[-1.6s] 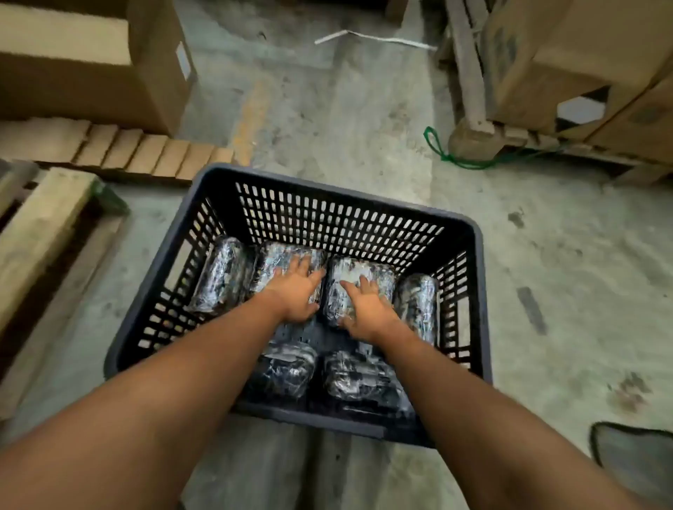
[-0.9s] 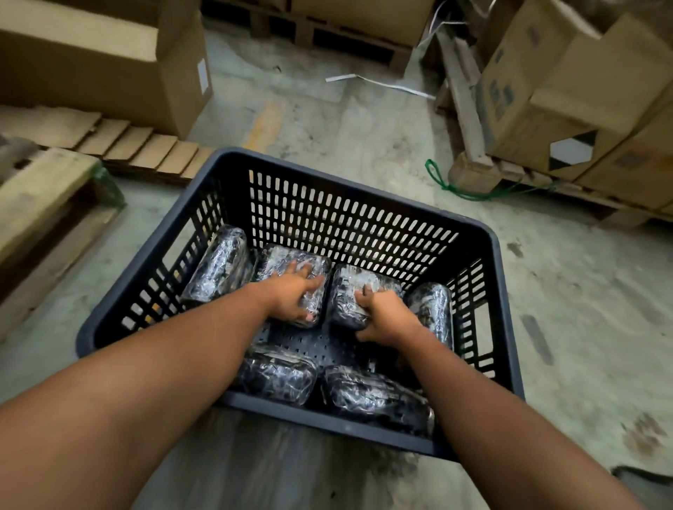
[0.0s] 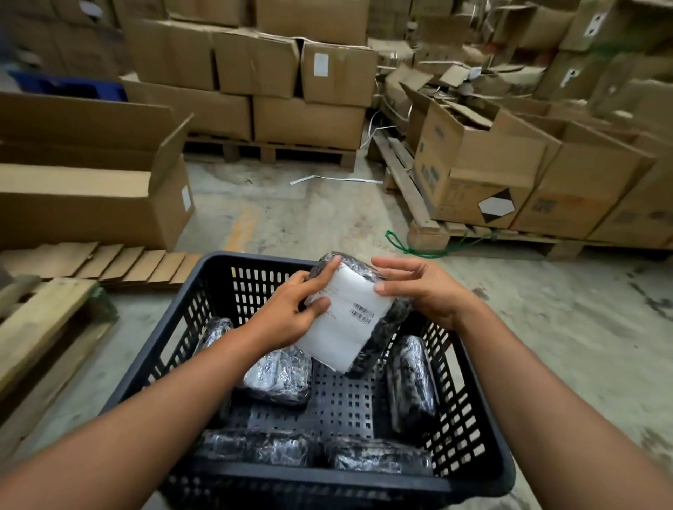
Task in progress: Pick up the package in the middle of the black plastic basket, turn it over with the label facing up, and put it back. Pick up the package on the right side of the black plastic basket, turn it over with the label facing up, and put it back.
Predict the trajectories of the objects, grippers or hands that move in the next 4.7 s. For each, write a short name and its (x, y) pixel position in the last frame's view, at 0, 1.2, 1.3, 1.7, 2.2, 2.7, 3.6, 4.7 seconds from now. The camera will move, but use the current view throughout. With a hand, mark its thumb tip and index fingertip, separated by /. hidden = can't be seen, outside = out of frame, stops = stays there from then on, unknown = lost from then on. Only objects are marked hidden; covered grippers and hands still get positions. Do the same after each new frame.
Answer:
black plastic-wrapped package with white label: (350, 314) (348, 356) (350, 358) (345, 364) (348, 385) stops
black plastic-wrapped package with white label: (411, 381) (411, 381) (411, 381) (411, 381) (411, 381) (390, 388) (365, 293) (352, 349)
left hand: (328, 297)/(337, 256) (339, 389)/(336, 325) (339, 390)/(342, 332) (337, 390)/(339, 336) (326, 399)/(339, 348) (326, 399)/(340, 350) (362, 322)/(368, 266) (342, 363)/(339, 307)
right hand: (378, 297)/(369, 268) (364, 389)/(362, 326) (361, 396)/(364, 330) (359, 400)/(364, 341) (403, 353)/(412, 346) (370, 368)/(380, 338) (390, 255)/(403, 241) (355, 367)/(375, 313)

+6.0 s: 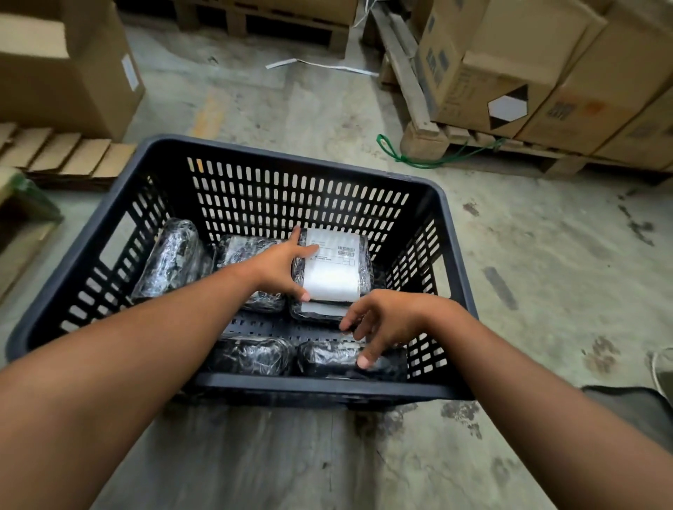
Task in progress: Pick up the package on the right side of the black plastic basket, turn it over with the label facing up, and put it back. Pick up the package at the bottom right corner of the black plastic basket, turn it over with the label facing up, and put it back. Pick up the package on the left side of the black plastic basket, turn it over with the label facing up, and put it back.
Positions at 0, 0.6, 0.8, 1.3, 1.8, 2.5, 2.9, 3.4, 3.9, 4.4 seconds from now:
black plastic-wrapped package with white label: (332, 266) (329, 292) (329, 292) (329, 292) (329, 292) (329, 292) (329, 292) hidden hidden hidden
black plastic-wrapped package with white label: (347, 359) (346, 328) (356, 295) (368, 232) (334, 227) (335, 252) (333, 253) (340, 250) stops
black plastic-wrapped package with white label: (250, 271) (250, 271) (250, 271) (250, 271) (250, 271) (250, 271) (250, 271) (250, 271) (238, 265) (221, 243)
left hand: (308, 299)/(316, 242) (304, 288)/(327, 250) (320, 250)/(336, 223) (334, 248)/(361, 191) (315, 240)/(321, 186) (318, 259)/(317, 212) (301, 234)/(300, 192) (213, 267)/(233, 210) (178, 286)/(199, 239) (194, 275)/(210, 202)
right hand: (359, 366)/(341, 332) (361, 317)/(339, 291) (378, 267)/(360, 247) (391, 186)/(388, 163) (354, 262)/(364, 190) (352, 282)/(363, 220) (346, 273)/(347, 219) (231, 270)/(229, 230) (274, 292)/(236, 258) (251, 250)/(247, 233)

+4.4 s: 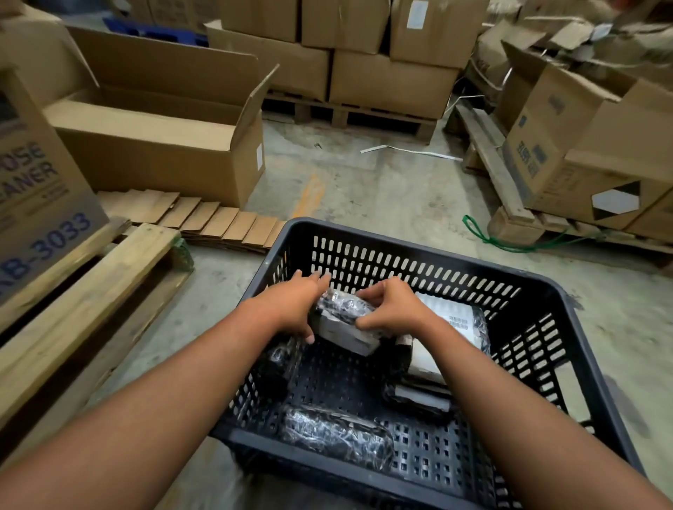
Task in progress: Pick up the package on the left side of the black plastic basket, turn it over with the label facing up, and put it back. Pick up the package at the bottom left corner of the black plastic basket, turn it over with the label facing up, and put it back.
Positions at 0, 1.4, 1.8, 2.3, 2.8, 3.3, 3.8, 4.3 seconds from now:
black plastic-wrapped package with white label: (346, 321) (349, 343) (348, 338) (352, 342) (346, 377) stops
black plastic-wrapped package with white label: (279, 355) (279, 355) (279, 355) (279, 355) (279, 355) (285, 331) (301, 336) (346, 310)
left hand: (308, 343)/(327, 275) (334, 355)/(332, 319) (341, 355)/(331, 306) (338, 354)/(330, 307) (345, 321)/(345, 288) (284, 280)/(285, 227) (280, 279)/(280, 228) (324, 280)/(339, 221)
right hand: (361, 327)/(355, 308) (354, 337)/(366, 320) (358, 363)/(367, 305) (365, 370)/(376, 340) (364, 334)/(362, 317) (261, 347)/(288, 285) (290, 347)/(304, 301) (378, 305)/(356, 259)

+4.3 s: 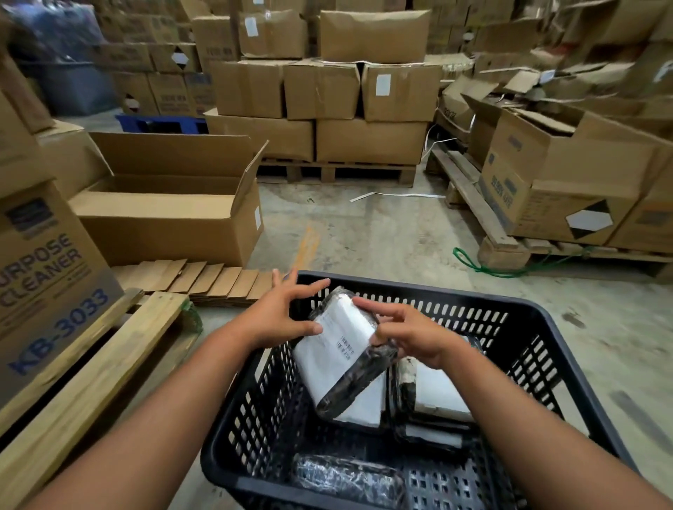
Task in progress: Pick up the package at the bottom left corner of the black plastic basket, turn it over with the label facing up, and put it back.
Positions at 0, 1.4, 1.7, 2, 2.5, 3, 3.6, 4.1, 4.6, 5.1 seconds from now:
black plastic-wrapped package with white label: (343, 352) (358, 370) (362, 371) (365, 368) (363, 365) (380, 382) stops
black plastic-wrapped package with white label: (347, 480) (347, 480) (347, 480) (347, 480) (347, 480) (347, 480) (362, 454) (361, 424) (380, 359) (363, 346)
left hand: (321, 327)/(329, 272) (340, 395)/(334, 320) (345, 384)/(339, 336) (340, 402)/(329, 337) (340, 400)/(332, 338) (348, 392)/(348, 343) (324, 470)/(356, 415) (331, 407)/(371, 371) (350, 352)/(361, 288) (360, 401)/(337, 307)
right hand: (372, 344)/(348, 304) (362, 405)/(372, 327) (371, 390)/(368, 340) (369, 408)/(383, 345) (367, 411)/(382, 353) (373, 397)/(370, 361) (382, 452)/(376, 439) (391, 420)/(387, 396) (399, 381)/(389, 340) (376, 361)/(382, 308)

